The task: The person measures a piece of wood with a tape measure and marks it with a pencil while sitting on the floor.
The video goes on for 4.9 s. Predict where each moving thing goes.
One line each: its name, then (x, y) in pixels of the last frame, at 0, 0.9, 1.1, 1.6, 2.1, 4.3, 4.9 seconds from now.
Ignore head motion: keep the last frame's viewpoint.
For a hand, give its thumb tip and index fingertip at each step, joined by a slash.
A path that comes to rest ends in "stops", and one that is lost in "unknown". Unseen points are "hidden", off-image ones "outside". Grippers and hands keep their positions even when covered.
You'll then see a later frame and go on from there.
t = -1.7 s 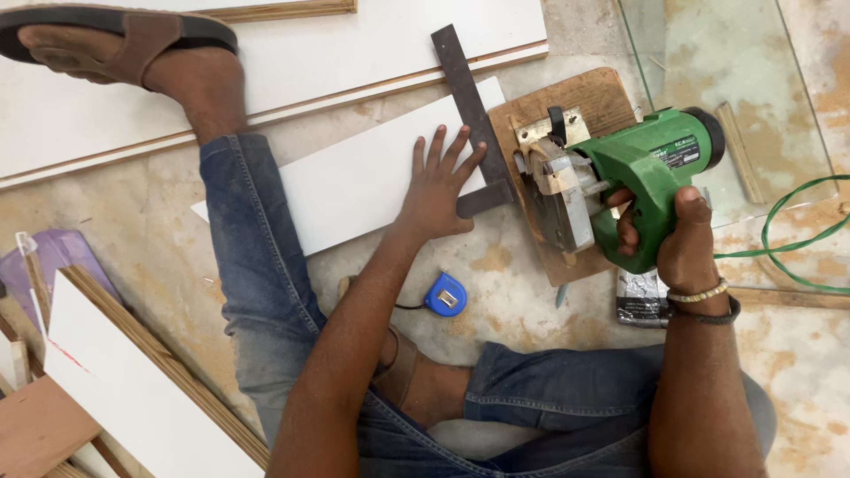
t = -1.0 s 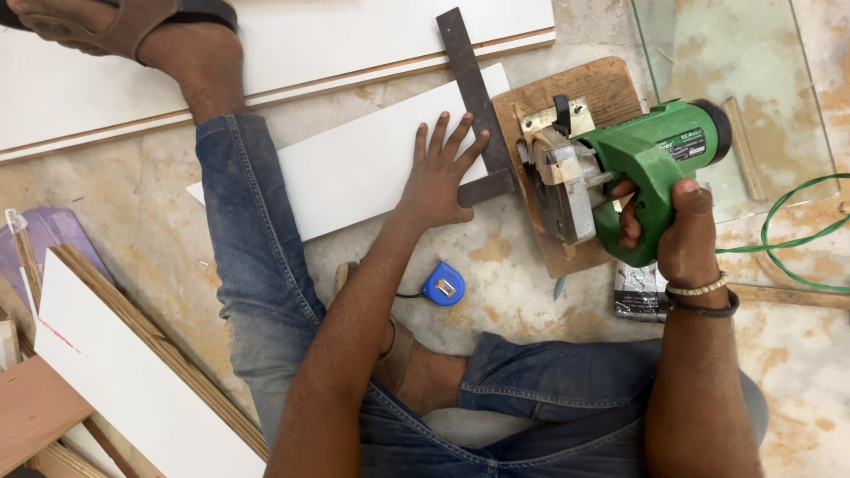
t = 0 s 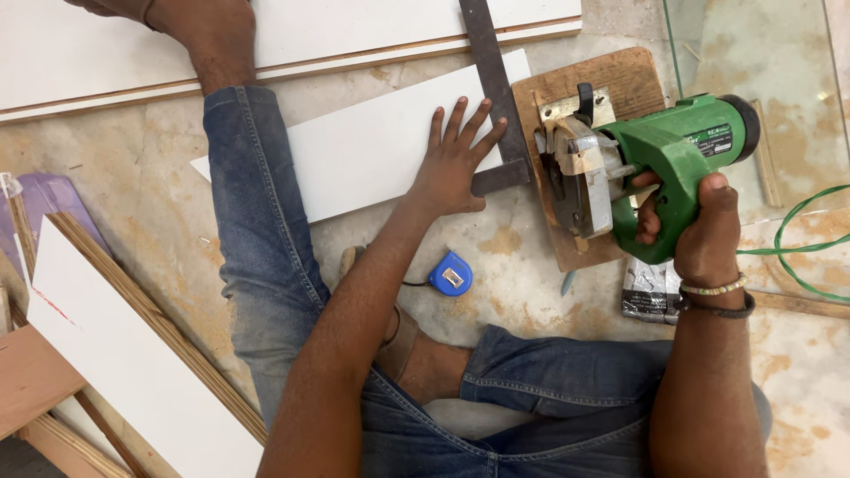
green circular saw with wooden base plate: (635, 162) (631, 148) (630, 144) (636, 165) (636, 154) outside (744, 174)
left hand: (476, 202)/(504, 121) (478, 202)/(502, 118) (478, 202)/(502, 118) (480, 204)/(503, 121) (482, 204)/(504, 120) (546, 153)/(521, 74) (486, 172)/(503, 81)
right hand: (722, 169)/(643, 183) (721, 156)/(641, 178) (722, 151)/(641, 173) (727, 184)/(650, 209) (730, 166)/(649, 195) outside (788, 223)/(762, 188)

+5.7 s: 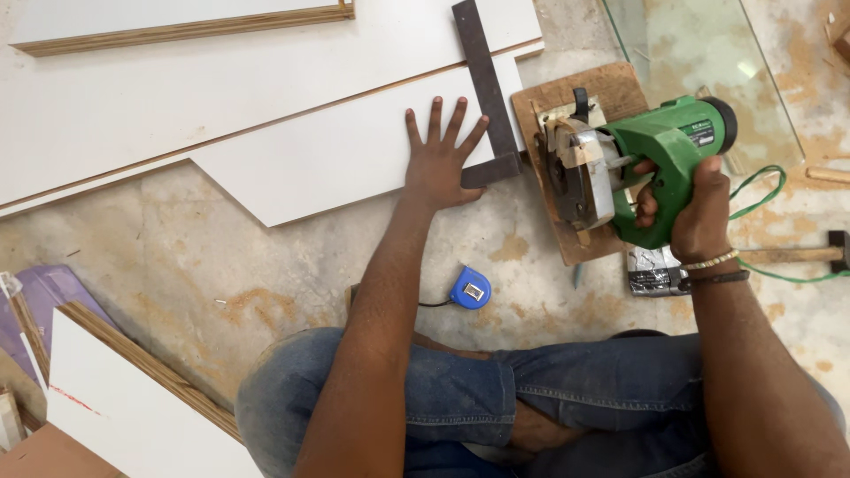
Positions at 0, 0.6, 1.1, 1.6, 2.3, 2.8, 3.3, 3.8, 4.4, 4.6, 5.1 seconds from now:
green circular saw with wooden base plate: (622, 162) (602, 157) (603, 149) (602, 146) (601, 140) (604, 143) (601, 140) stops
right hand: (732, 152)/(644, 173) (679, 149)/(617, 178) (680, 140)/(623, 173) (689, 139)/(632, 174) (689, 132)/(632, 170) (696, 140)/(635, 175) (691, 131)/(633, 169) (692, 135)/(634, 171) (687, 129)/(631, 169) stops

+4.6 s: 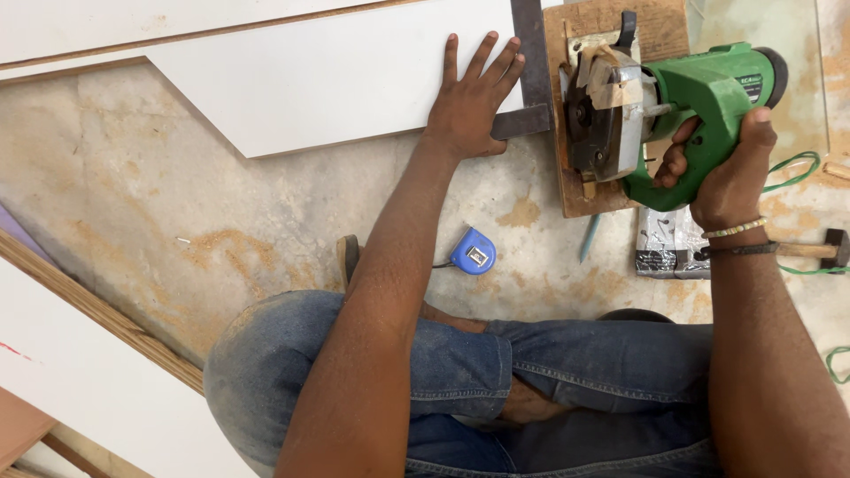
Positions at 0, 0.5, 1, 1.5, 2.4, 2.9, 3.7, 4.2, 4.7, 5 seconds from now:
green circular saw with wooden base plate: (661, 109) (663, 104) (657, 56) (632, 2) (686, 149) (659, 127) (646, 16) outside (686, 163) (659, 139)
right hand: (777, 114)/(689, 149) (773, 110)/(687, 143) (767, 45)/(679, 85) outside/(675, 2) (813, 141)/(713, 166) (763, 134)/(675, 156) outside/(676, 23) outside/(738, 2) (781, 184)/(700, 192) (743, 152)/(676, 165)

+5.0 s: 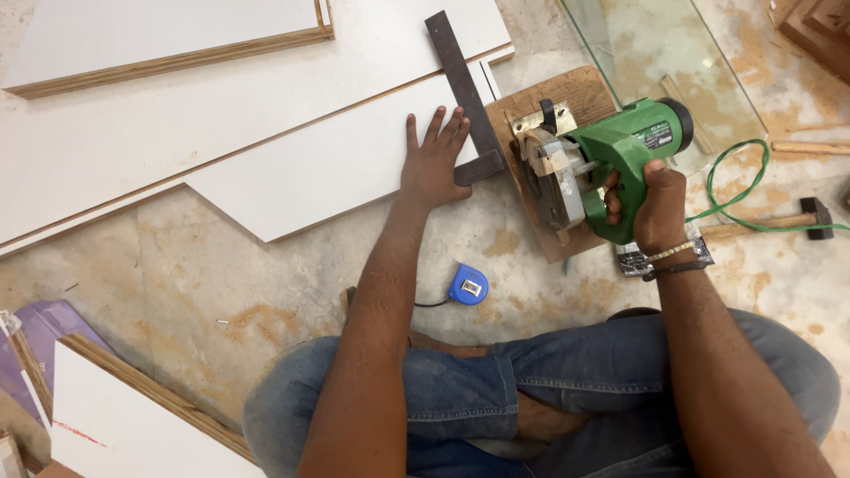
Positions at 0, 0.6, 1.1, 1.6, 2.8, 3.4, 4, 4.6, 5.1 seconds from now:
green circular saw with wooden base plate: (592, 162) (574, 116) (525, 48) (620, 112) (583, 112) outside (623, 157) (590, 132) (562, 69)
right hand: (656, 157)/(614, 178) (642, 97)/(594, 130) outside/(557, 28) (707, 85)/(646, 119) (655, 93)/(606, 128) outside (711, 141)/(648, 165) (664, 120)/(613, 150) (640, 33)/(587, 72)

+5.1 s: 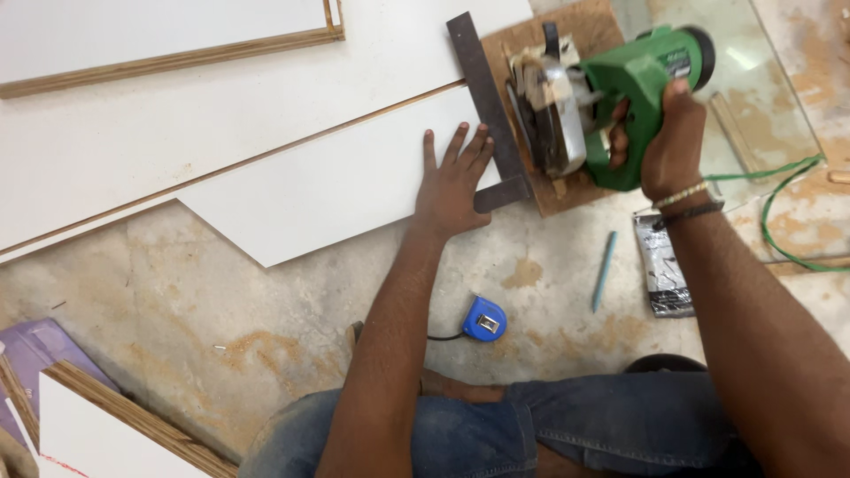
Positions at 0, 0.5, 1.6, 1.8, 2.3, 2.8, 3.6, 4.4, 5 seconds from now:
green circular saw with wooden base plate: (595, 106) (563, 34) (617, 169) (612, 156) (587, 81) (578, 51) (629, 186) (612, 158) (601, 128)
right hand: (688, 73)/(623, 111) outside/(600, 18) (712, 169)/(647, 196) (703, 146)/(639, 178) (672, 42)/(612, 86) outside/(627, 22) (727, 178)/(660, 203) (704, 148)/(640, 176) (700, 106)/(631, 144)

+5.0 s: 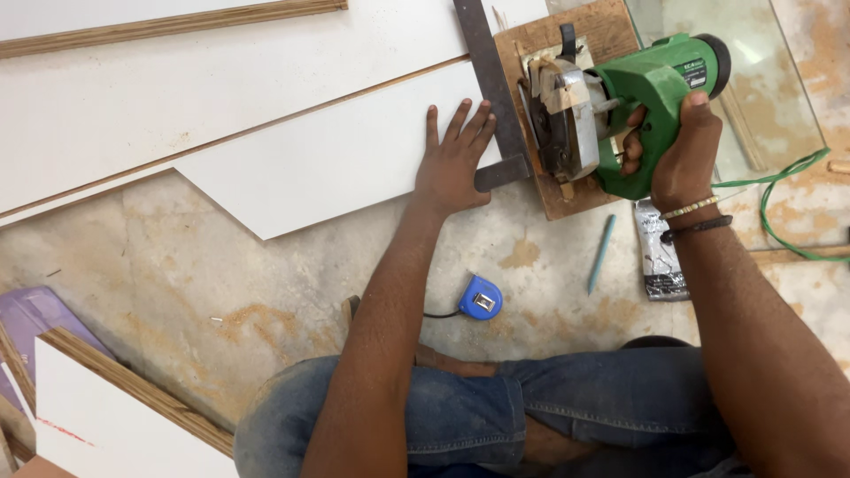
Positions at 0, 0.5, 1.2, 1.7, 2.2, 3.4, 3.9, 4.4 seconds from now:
green circular saw with wooden base plate: (608, 109) (577, 11) outside outside outside stops
dark metal try square: (494, 85) (494, 85) (494, 85) (549, 103) (565, 187) (619, 276) stops
long glass panel: (730, 73) (730, 73) (730, 73) (730, 73) (730, 73) outside (644, 23) (600, 10)
left hand: (483, 199)/(491, 118) (477, 195)/(485, 113) (496, 197)/(498, 119) (528, 202)/(539, 179) (580, 269)/(576, 242) (580, 143)/(593, 160) (555, 157)/(560, 187) (553, 156)/(565, 191)
right hand: (709, 86)/(637, 125) outside outside outside (808, 332)/(777, 324) (838, 124)/(815, 135) (672, 218)/(666, 199) (647, 221)/(641, 190)

